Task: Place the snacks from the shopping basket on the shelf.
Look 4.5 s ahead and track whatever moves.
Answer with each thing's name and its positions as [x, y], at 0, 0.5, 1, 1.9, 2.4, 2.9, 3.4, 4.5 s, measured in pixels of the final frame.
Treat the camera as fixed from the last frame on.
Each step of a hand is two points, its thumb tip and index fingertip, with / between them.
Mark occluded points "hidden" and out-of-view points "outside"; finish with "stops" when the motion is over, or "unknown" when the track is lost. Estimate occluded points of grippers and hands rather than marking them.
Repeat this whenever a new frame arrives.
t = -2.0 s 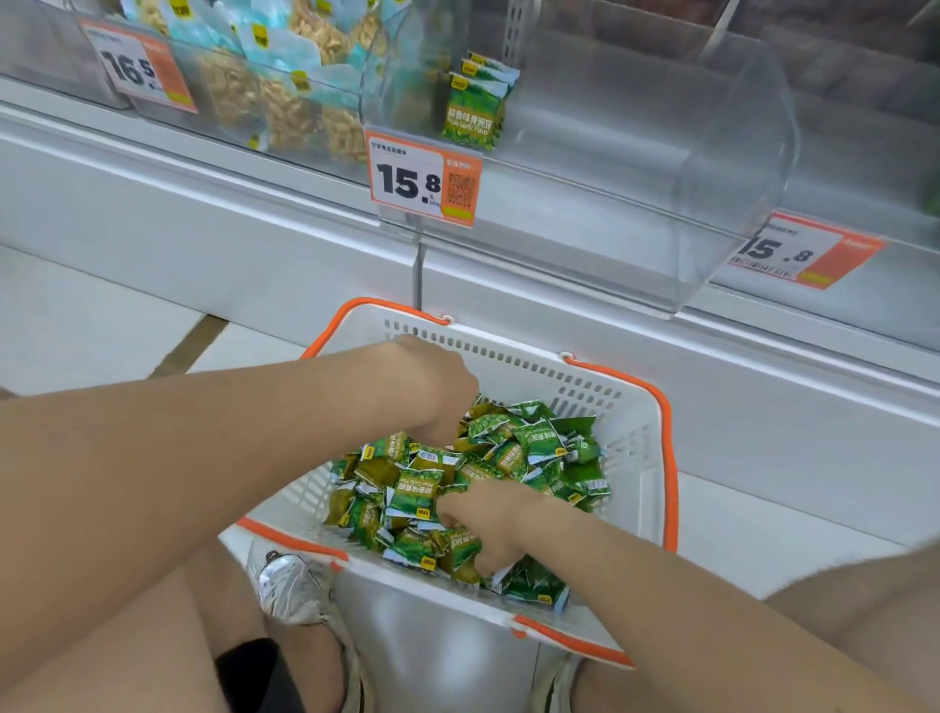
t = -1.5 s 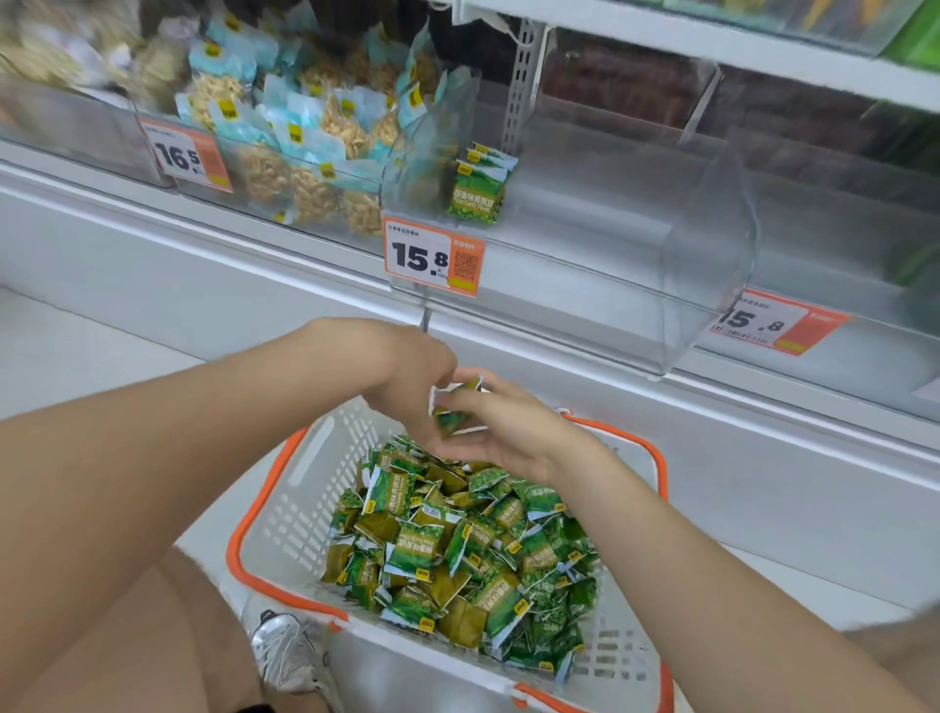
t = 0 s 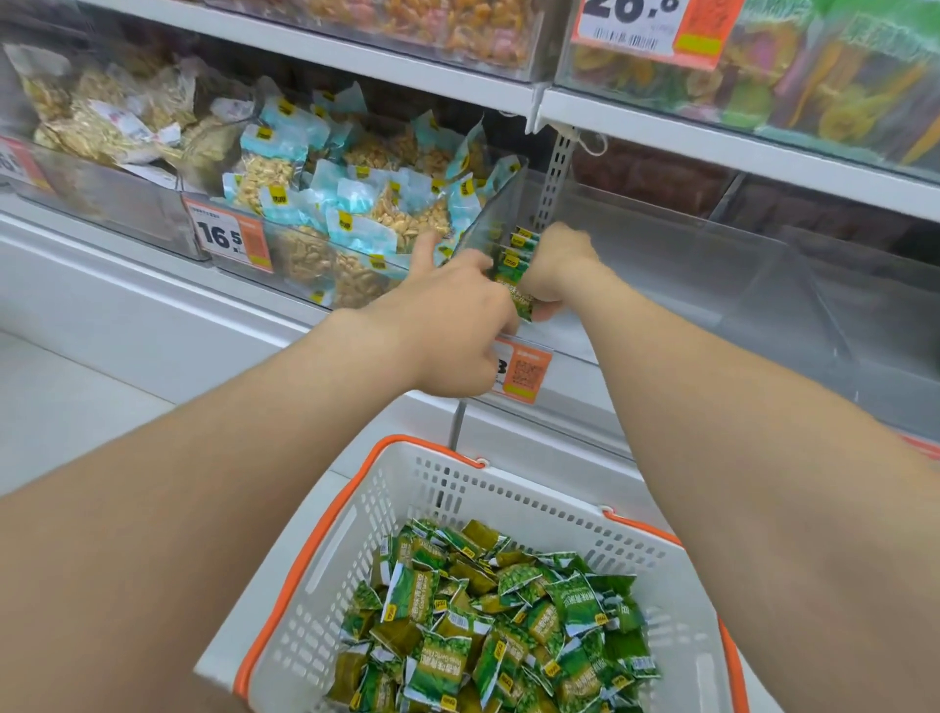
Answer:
green pea snack packet: hidden hidden hidden hidden hidden [519, 505] [588, 340] [500, 279]
left hand: [471, 351]/[486, 349] [483, 338]/[471, 351] [523, 428]/[512, 435] [479, 601]/[456, 613] [465, 567]/[458, 581] [517, 509]/[511, 449] [505, 352]/[512, 333] [500, 332]/[485, 332]
right hand: [535, 282]/[544, 262] [528, 288]/[540, 270] [583, 289]/[558, 282] [524, 665]/[480, 645] [516, 641]/[517, 615] [537, 500]/[518, 441] [598, 354]/[604, 342] [523, 310]/[523, 316]

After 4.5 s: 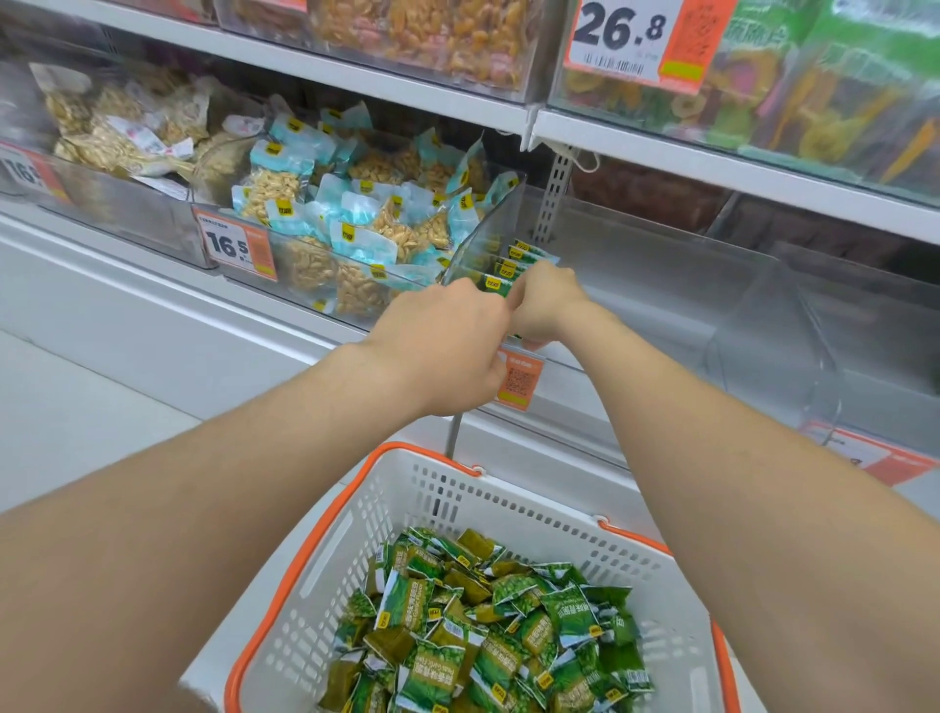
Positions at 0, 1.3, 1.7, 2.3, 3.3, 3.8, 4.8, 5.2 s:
green pea snack packet: hidden [439, 695] [439, 695] [460, 614] [523, 434] [548, 278] [496, 305] [509, 320]
left hand: [494, 340]/[480, 340] [469, 556]/[436, 540] unknown
right hand: [520, 320]/[519, 326] [519, 559]/[508, 574] [470, 661]/[419, 634] [442, 646]/[463, 595] [534, 431]/[531, 388] [552, 295]/[560, 290] [516, 320]/[503, 327] [571, 303]/[536, 295]

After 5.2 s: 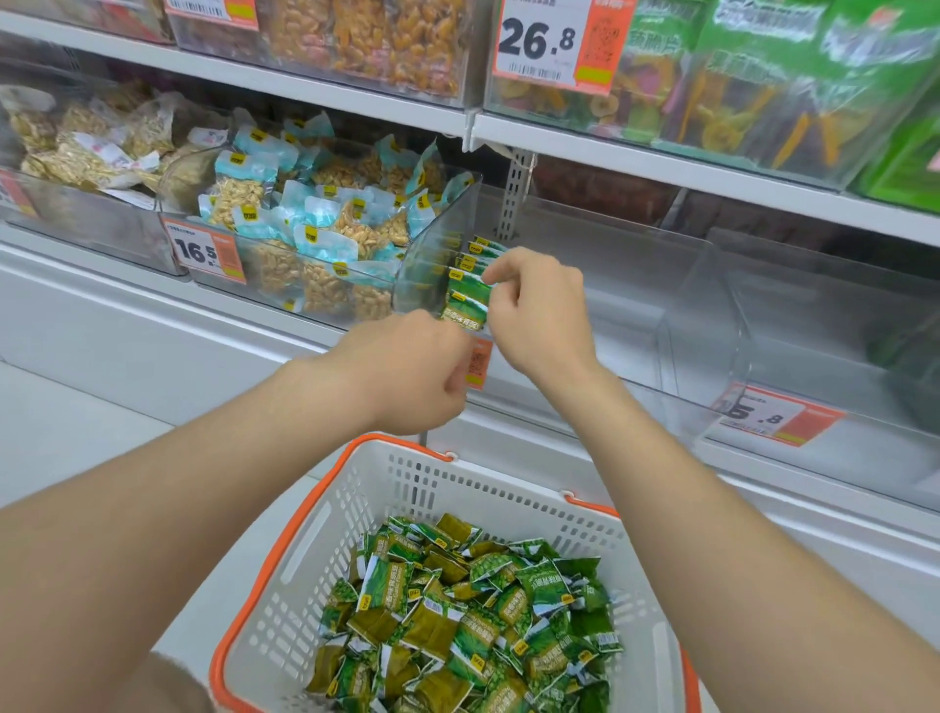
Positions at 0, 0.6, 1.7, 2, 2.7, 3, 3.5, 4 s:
green pea snack packet: hidden hidden [465, 544] [472, 455] [519, 283] [472, 304] [468, 314] [466, 311]
left hand: [455, 378]/[450, 379] [471, 589]/[447, 588] [435, 489]/[471, 465] [466, 452]/[461, 452] [403, 324]/[430, 307] [402, 326]/[429, 320] [408, 320]/[437, 316] [408, 319]/[429, 319]
right hand: [515, 288]/[485, 282] [534, 608]/[521, 616] [465, 520]/[464, 521] [491, 423]/[506, 384] [516, 292]/[544, 257] [449, 312]/[488, 296] [462, 316]/[485, 303] [451, 305]/[501, 257]

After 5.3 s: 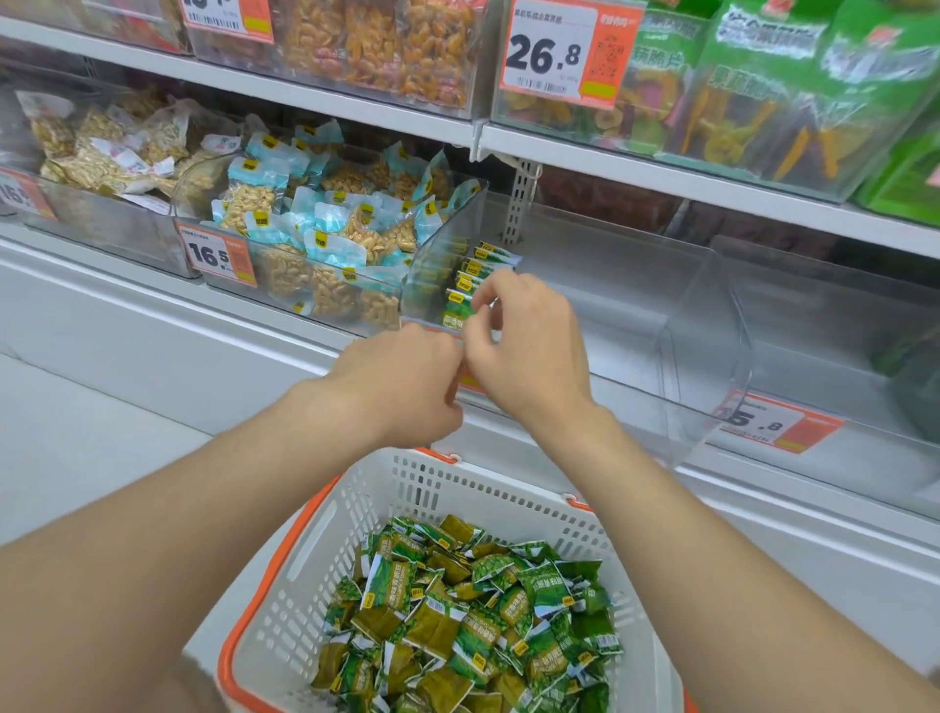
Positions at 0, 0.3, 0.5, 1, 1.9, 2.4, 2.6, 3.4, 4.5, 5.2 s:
green pea snack packet: hidden hidden hidden hidden [532, 386] [504, 295] [485, 317] [460, 313] stops
left hand: [450, 399]/[444, 394] [469, 504]/[460, 507] [463, 549]/[453, 562] outside/[468, 699] [537, 412]/[569, 371] [503, 309]/[500, 273] [453, 314]/[470, 286] [434, 334]/[460, 324] [431, 674]/[465, 675] [480, 563]/[489, 593]
right hand: [482, 315]/[478, 311] [518, 477]/[521, 469] [540, 544]/[540, 539] [546, 593]/[530, 582] [577, 404]/[576, 379] [511, 309]/[532, 321] [495, 327]/[519, 339] [469, 332]/[488, 331] [523, 594]/[521, 594] [548, 560]/[559, 575]

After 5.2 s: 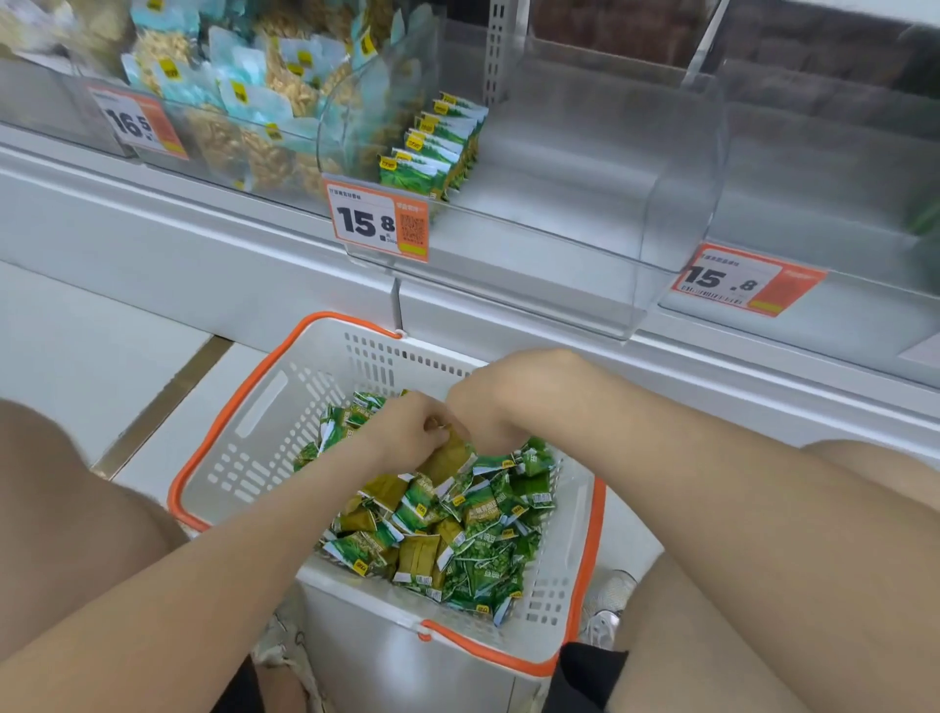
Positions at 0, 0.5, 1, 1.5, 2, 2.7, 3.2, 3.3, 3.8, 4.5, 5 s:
green pea snack packet: [445, 457] [407, 317] [403, 192] [407, 174] [392, 185] [401, 188] [401, 188] [401, 188] [401, 188] [401, 188] hidden
green pea snack packet: hidden hidden hidden hidden hidden hidden hidden hidden hidden [458, 307] [421, 194]
left hand: [439, 431]/[442, 456] [393, 305]/[405, 330] [340, 179]/[394, 168] [349, 212]/[346, 206] [360, 290]/[346, 290] [413, 354]/[385, 362] [423, 504]/[455, 486] [427, 513]/[483, 491] [458, 492]/[470, 489] [446, 281]/[444, 286] [368, 144]/[382, 151]
right hand: [487, 421]/[492, 433] [423, 326]/[417, 304] [419, 196]/[395, 173] [422, 208]/[430, 181] [410, 200]/[434, 178] [420, 267]/[427, 266] [510, 443]/[509, 446] [521, 439]/[522, 448] [521, 429]/[524, 433] [437, 329]/[460, 293] [416, 191]/[433, 172]

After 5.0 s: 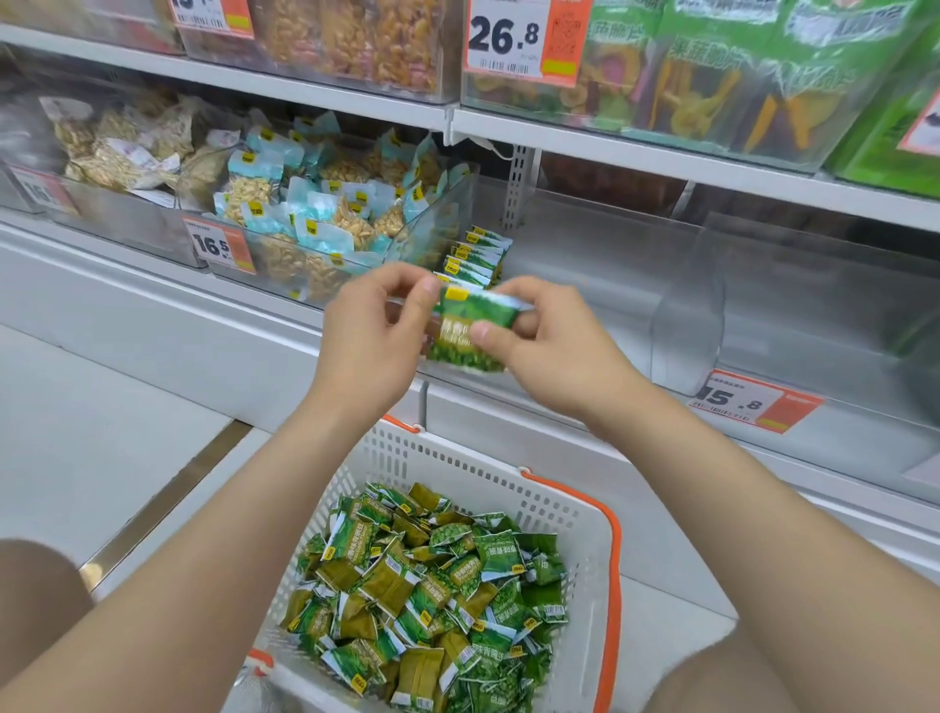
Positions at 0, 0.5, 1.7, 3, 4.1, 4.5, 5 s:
green pea snack packet: [473, 328] [450, 306] [433, 306] [443, 307] [443, 307] [443, 307] hidden
green pea snack packet: hidden hidden hidden hidden [495, 447] [520, 290] [437, 304]
left hand: [431, 288]/[440, 292] [391, 329]/[412, 297] [394, 330]/[383, 291] [439, 601]/[484, 581] [499, 387]/[486, 411] [434, 328]/[437, 297] [398, 343]/[419, 304]
right hand: [468, 326]/[481, 309] [447, 319]/[464, 303] [437, 293]/[464, 306] [533, 521]/[541, 531] [490, 462]/[497, 421] [515, 297]/[514, 286] [442, 312]/[441, 312]

